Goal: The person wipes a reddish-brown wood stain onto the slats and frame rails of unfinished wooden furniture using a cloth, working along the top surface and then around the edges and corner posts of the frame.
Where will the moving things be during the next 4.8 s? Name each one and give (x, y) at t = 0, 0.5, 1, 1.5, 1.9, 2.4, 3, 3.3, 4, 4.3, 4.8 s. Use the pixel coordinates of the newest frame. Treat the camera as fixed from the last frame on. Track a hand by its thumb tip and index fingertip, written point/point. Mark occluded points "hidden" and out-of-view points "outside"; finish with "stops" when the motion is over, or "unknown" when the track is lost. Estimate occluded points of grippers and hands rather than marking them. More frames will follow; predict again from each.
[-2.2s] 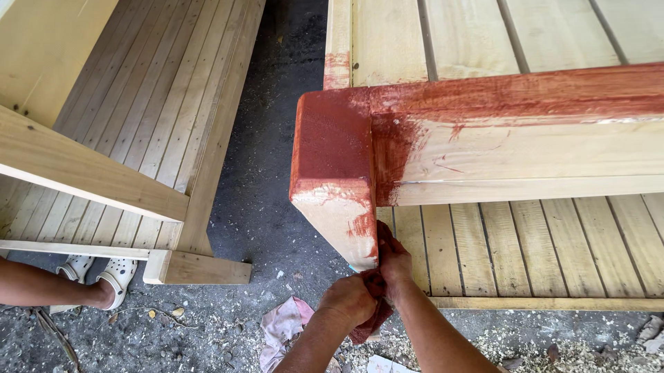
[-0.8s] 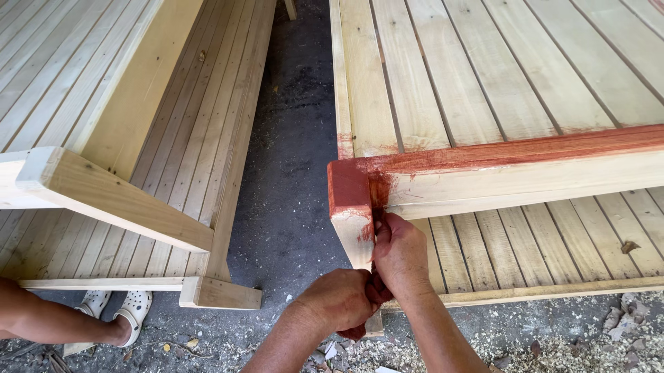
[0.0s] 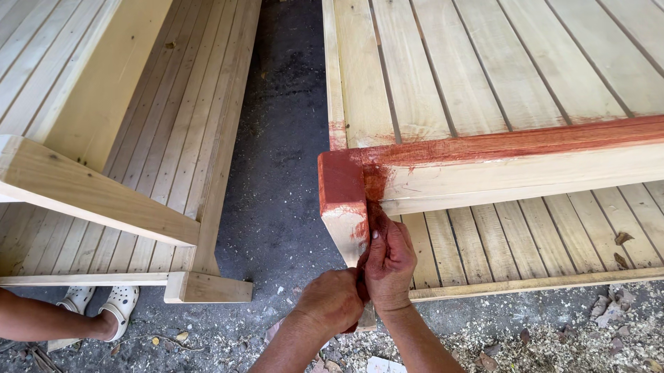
reddish-brown stain-soaked cloth: (362, 282) (363, 287) (361, 283) (369, 285) (372, 283) (373, 279) (385, 274) (386, 267) (463, 240) (482, 269) (474, 240)
left hand: (361, 296)/(359, 291) (366, 295)/(359, 299) (360, 306)/(358, 294) (364, 298)/(361, 294) (370, 292)/(364, 294) (362, 323)/(367, 313) (382, 286)/(372, 287) (391, 282)/(379, 280) (428, 310)/(399, 272) (436, 279)/(425, 257) (459, 246)/(447, 214)
right hand: (381, 229)/(378, 210) (381, 246)/(377, 227) (379, 246)/(376, 230) (371, 235)/(365, 234) (367, 239)/(361, 239) (370, 244)/(361, 239) (377, 219)/(362, 213) (378, 194)/(366, 193) (532, 155)/(513, 142) (535, 178)/(530, 177) (515, 293)/(495, 258)

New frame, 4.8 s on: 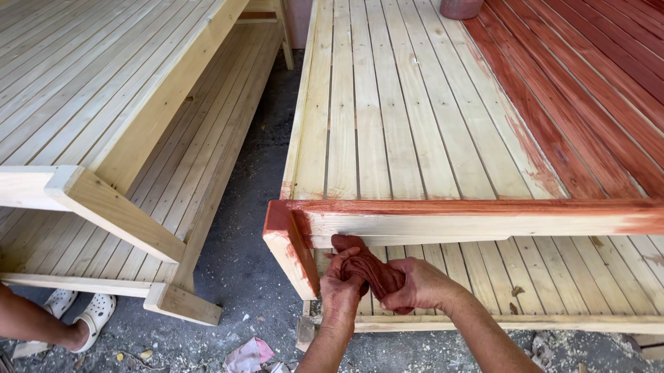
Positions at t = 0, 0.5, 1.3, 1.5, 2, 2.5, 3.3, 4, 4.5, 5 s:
reddish-brown stain-soaked cloth: (370, 271) (356, 230) (350, 226) (347, 222) (338, 213) (400, 221) (399, 244) (378, 216) (339, 212) (348, 225)
left hand: (362, 276)/(358, 253) (340, 226)/(282, 219) (325, 223)/(300, 215) (328, 227)/(312, 226) (316, 215)/(292, 216) (369, 237)/(351, 230) (351, 251)/(333, 229) (372, 223)/(338, 223) (320, 208)/(291, 218) (338, 242)/(323, 243)
right hand: (383, 306)/(382, 285) (379, 241)/(377, 225) (381, 218)/(379, 210) (370, 216)/(368, 201) (363, 209)/(363, 196) (405, 199)/(398, 187) (435, 228)/(406, 235) (402, 210)/(384, 195) (364, 223)/(348, 189) (375, 206)/(345, 191)

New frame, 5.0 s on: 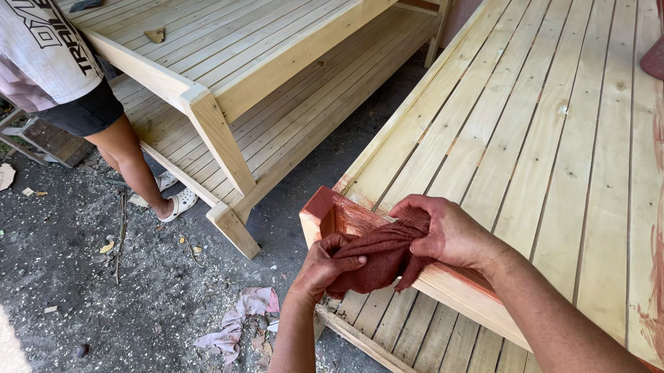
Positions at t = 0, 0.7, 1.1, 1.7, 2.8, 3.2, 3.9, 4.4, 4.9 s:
reddish-brown stain-soaked cloth: (379, 252) (393, 246) (357, 220) (402, 257) (355, 247) (369, 256) (358, 254) (406, 298) (364, 261)
left hand: (364, 260)/(352, 253) (399, 248)/(370, 224) (364, 231)/(336, 199) (398, 251)/(373, 240) (323, 239)/(329, 219) (341, 252)/(351, 234) (327, 244)/(351, 221) (360, 269)/(378, 247) (334, 247)/(348, 231)
right hand: (409, 250)/(389, 219) (414, 268)/(406, 243) (377, 221)/(370, 211) (427, 260)/(413, 252) (386, 265)/(371, 255) (393, 271)/(383, 260) (375, 269)/(367, 270) (410, 314)/(405, 301) (396, 286)/(378, 281)

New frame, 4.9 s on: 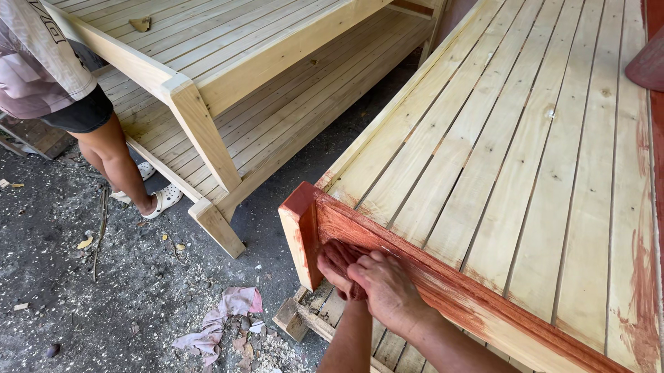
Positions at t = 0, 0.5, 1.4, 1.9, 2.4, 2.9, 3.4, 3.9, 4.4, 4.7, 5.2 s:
reddish-brown stain-soaked cloth: (344, 261) (395, 284) (414, 298) (350, 257) (432, 306) (366, 269) (389, 273) (403, 270) (362, 247) (422, 281) (433, 285)
left hand: (313, 245)/(329, 229) (353, 272)/(359, 258) (362, 289)/(389, 258) (303, 245)/(322, 222) (375, 299)/(397, 267) (324, 255)/(344, 238) (343, 264)/(356, 246) (356, 265)/(371, 244) (319, 237)/(328, 221) (388, 260)/(382, 245) (386, 266)/(391, 253)
right hand: (375, 287)/(358, 281) (427, 316)/(426, 310) (441, 337)/(440, 317) (369, 290)/(364, 283) (461, 339)/(464, 320) (391, 299)/(383, 287) (425, 302)/(419, 298) (447, 301)/(444, 286) (402, 290)/(393, 270) (474, 323)/(465, 303) (492, 327)/(479, 302)

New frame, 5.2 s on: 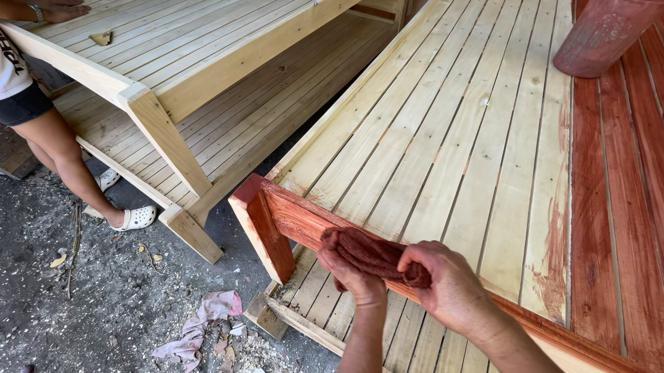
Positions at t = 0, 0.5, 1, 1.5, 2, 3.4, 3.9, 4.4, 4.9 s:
reddish-brown stain-soaked cloth: (368, 256) (376, 261) (293, 214) (303, 206) (314, 206) outside outside outside outside
left hand: (328, 244)/(334, 232) (347, 248)/(343, 237) (252, 214)/(263, 201) (269, 198)/(277, 185) (304, 187)/(300, 185) outside outside outside outside
right hand: (418, 286)/(405, 266) (410, 277)/(407, 259) (326, 235)/(316, 219) (331, 223)/(332, 214) (333, 252)/(324, 218) outside outside outside outside

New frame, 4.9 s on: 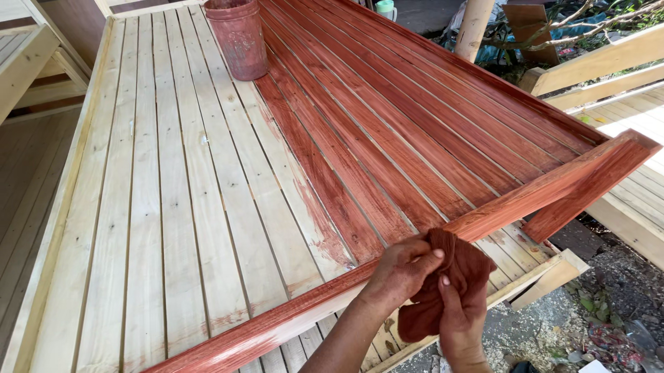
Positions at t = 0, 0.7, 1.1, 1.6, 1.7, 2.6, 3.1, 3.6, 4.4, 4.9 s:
reddish-brown stain-soaked cloth: (451, 278) (450, 257) (522, 218) (468, 247) (445, 260) (274, 346) (398, 286) (336, 324) (323, 327) (390, 290)
left hand: (446, 252)/(437, 264) (331, 221)/(341, 216) (319, 210)/(329, 205) (263, 242)/(276, 236) (249, 252)/(260, 247) (141, 313)/(152, 301) (188, 278)/(203, 272) (181, 295)/(199, 290) (172, 307)/(196, 299) (247, 266)/(267, 261)
right hand: (448, 277)/(466, 251) (444, 253)/(496, 253) (519, 214)/(561, 219) (456, 246)/(517, 235) (426, 260)/(486, 246) (264, 344)/(306, 339) (391, 262)/(411, 272) (326, 317)/(368, 313) (314, 324)/(352, 319) (385, 273)/(424, 275)

